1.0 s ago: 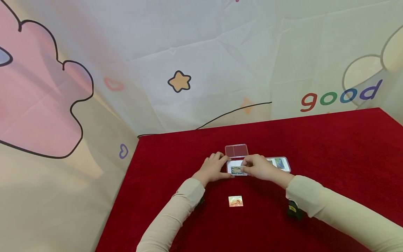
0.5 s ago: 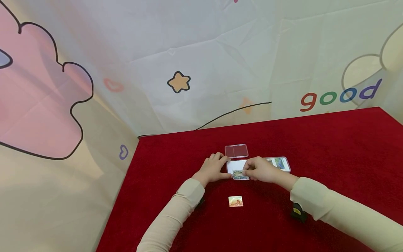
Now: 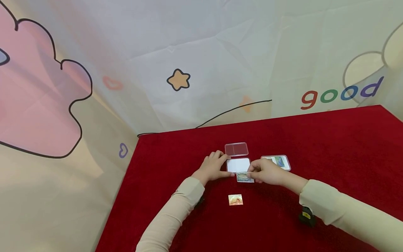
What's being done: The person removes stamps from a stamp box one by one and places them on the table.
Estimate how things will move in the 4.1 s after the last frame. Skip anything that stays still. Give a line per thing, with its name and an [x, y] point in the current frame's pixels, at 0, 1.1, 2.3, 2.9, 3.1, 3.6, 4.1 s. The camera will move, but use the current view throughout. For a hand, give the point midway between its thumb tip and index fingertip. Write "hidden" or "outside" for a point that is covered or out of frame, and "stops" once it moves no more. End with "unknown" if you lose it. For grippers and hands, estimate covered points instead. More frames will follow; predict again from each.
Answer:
blue-green postage stamp: [246, 178] [254, 192] [253, 196] stops
right hand: [247, 173] [253, 186] stops

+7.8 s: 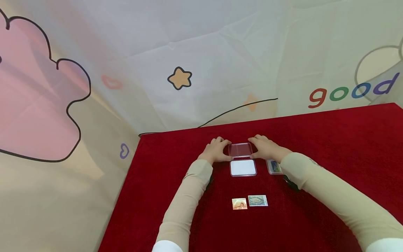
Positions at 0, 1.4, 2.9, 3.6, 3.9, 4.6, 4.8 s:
clear plastic stamp box lid: [241, 150] [240, 149] [242, 154] [242, 161] [243, 164] stops
left hand: [232, 149] [233, 149] [234, 154] [234, 160] [233, 162] [233, 165] [234, 165]
right hand: [248, 147] [248, 148] [250, 152] [250, 158] [250, 161] [250, 165] [250, 165]

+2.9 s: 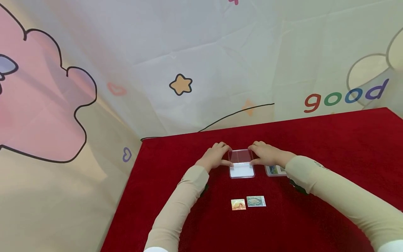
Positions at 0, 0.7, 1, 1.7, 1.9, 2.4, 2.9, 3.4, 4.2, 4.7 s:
clear plastic stamp box lid: [241, 157] [240, 164] [241, 167] stops
left hand: [233, 156] [232, 162] [232, 164] [232, 167] stops
right hand: [248, 155] [248, 161] [248, 163] [248, 166] stops

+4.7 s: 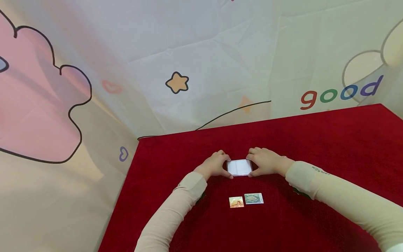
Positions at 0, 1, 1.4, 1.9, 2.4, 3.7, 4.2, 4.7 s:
left hand: [232, 166] [232, 164] [235, 161] [242, 159] [250, 159] unknown
right hand: [247, 166] [247, 165] [248, 162] [255, 159] [261, 158] [276, 163] stops

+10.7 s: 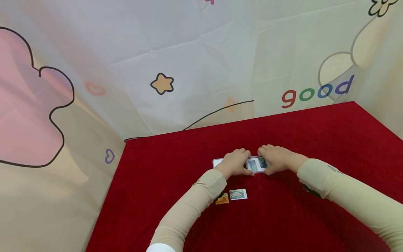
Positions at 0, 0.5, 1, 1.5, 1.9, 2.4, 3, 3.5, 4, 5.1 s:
clear plastic stamp box lid: [257, 164] [257, 164] [257, 163] [256, 159] [256, 156] [254, 153] [254, 151] stops
left hand: [251, 162] [250, 163] [250, 162] [248, 159] [247, 156] [246, 153] [246, 150] [245, 148] stops
right hand: [260, 162] [261, 162] [261, 161] [259, 159] [258, 156] [256, 152] [255, 150] [254, 147] stops

